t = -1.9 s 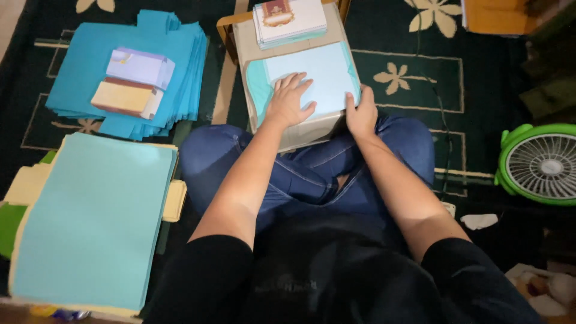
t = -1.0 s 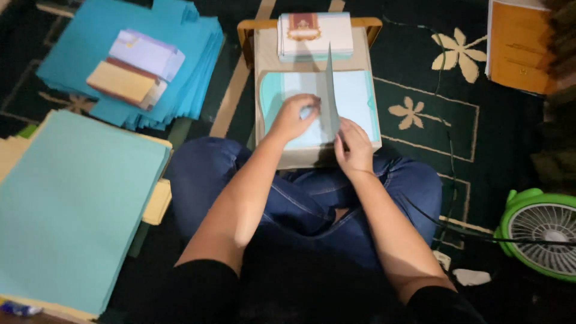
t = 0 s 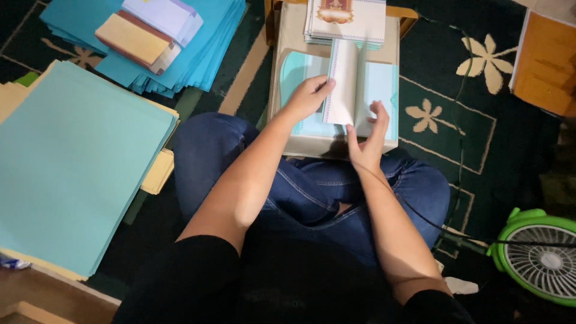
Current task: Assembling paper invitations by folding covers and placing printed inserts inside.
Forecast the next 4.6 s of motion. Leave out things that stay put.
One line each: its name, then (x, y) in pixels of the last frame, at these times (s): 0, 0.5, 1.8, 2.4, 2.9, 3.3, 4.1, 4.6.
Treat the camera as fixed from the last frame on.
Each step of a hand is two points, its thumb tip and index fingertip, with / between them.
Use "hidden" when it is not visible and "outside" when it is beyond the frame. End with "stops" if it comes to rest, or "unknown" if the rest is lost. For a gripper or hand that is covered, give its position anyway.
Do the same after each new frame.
teal and white invitation cover: (340, 88) (330, 88) (320, 93) (320, 93) (323, 94) (325, 94) (331, 94) (330, 94)
left hand: (335, 80)/(338, 85) (324, 86)/(312, 45) (318, 90)/(315, 70) (316, 91)/(315, 71) (312, 90)/(310, 69) (310, 90)/(313, 69) (312, 92)/(316, 70) (319, 92)/(318, 70)
right hand: (349, 127)/(379, 107) (341, 129)/(343, 111) (325, 87)/(339, 66) (326, 100)/(337, 79) (326, 85)/(336, 65) (329, 72)/(339, 52) (340, 109)/(354, 112) (343, 106)/(357, 104)

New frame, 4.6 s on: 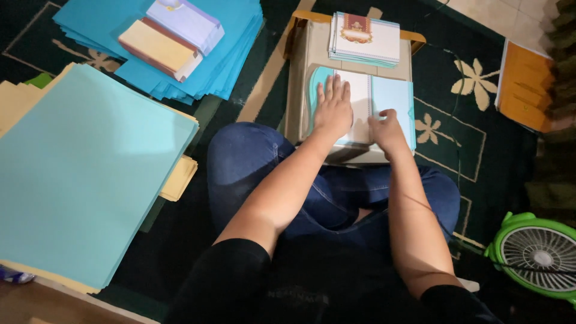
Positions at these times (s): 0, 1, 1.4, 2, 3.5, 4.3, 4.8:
left hand: (348, 104)/(347, 83) (351, 102)/(355, 76) (363, 112)/(364, 95) (357, 118)/(360, 96) (361, 115)/(368, 96) (359, 113)/(351, 85) (355, 109)/(349, 87)
right hand: (370, 118)/(380, 116) (377, 121)/(384, 107) (370, 128)/(364, 115) (365, 112)/(366, 90) (368, 123)/(376, 105) (359, 119)/(363, 97) (354, 112)/(361, 92)

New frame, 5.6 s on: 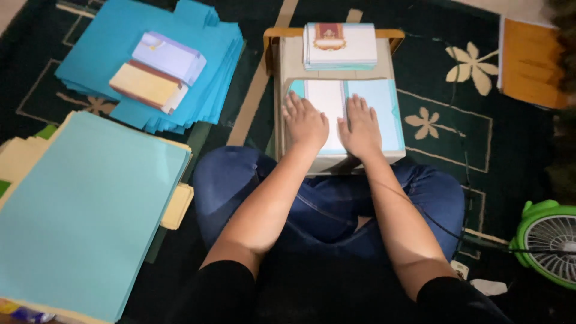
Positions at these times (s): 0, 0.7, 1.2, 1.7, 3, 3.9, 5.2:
teal and white invitation cover: (326, 112) (324, 114) (328, 110) (319, 116) (371, 43) (328, 21) hidden
stack of folded printed invitations: (340, 46) (340, 46) (340, 46) (340, 46) (340, 46) (340, 46) (381, 57)
left hand: (323, 116)/(303, 102) (312, 100)/(308, 96) (320, 114)/(307, 99) (306, 108)/(291, 95) (322, 52)/(322, 48) (301, 11)/(299, 6) (348, 48)/(344, 28)
right hand: (338, 120)/(348, 100) (320, 154)/(330, 121) (330, 135)/(349, 113) (323, 158)/(333, 126) (406, 56)/(418, 41) unknown

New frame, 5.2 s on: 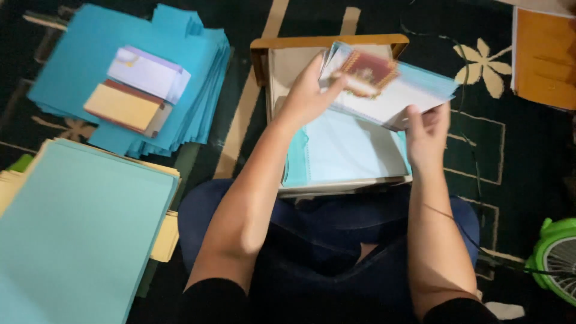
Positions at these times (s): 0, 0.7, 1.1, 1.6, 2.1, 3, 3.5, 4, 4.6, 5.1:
stack of folded printed invitations: (383, 87) (354, 134) (355, 134) (333, 66) (334, 66) stops
teal and white invitation cover: (344, 151) (344, 151) (344, 151) (344, 151) (344, 151) (344, 151) (352, 147) (360, 145) (367, 146) (347, 138)
left hand: (344, 79)/(339, 55) (328, 132)/(313, 111) (327, 134)/(311, 112) (303, 68)/(305, 60) (309, 66)/(289, 44) (334, 117)/(332, 108) (366, 167)/(369, 165) (373, 149)/(367, 153) (382, 157)/(372, 150) (371, 160)/(371, 154)
right hand: (411, 106)/(426, 84) (387, 140)/(391, 133) (385, 133)/(392, 124) (367, 64)/(362, 57) (383, 70)/(392, 63) (389, 160)/(411, 153) (410, 164)/(429, 150) (372, 187)/(378, 171) (383, 186)/(396, 170) (411, 172)/(420, 160)

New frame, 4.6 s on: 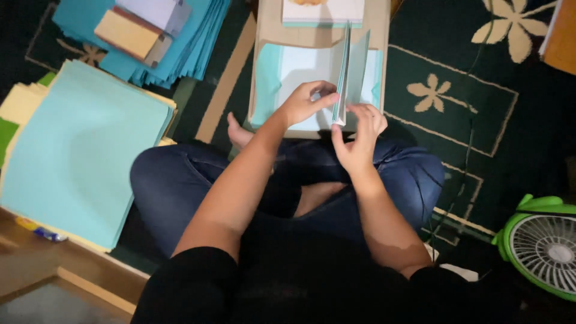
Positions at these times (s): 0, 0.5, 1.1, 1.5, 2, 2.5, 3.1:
teal and white invitation cover: (335, 86) (322, 78) (322, 78) (323, 75) stops
left hand: (343, 96)/(340, 91) (338, 100)/(339, 95) (331, 94)/(334, 92) (333, 90)/(330, 88) (329, 97)/(326, 81) (324, 83)/(327, 83) (320, 87)/(315, 87)
right hand: (336, 122)/(349, 107) (376, 117)/(387, 106) (375, 101)/(384, 93) (366, 93)/(365, 86) (346, 88)/(343, 81) (326, 92)/(330, 79) (325, 92)/(331, 68)

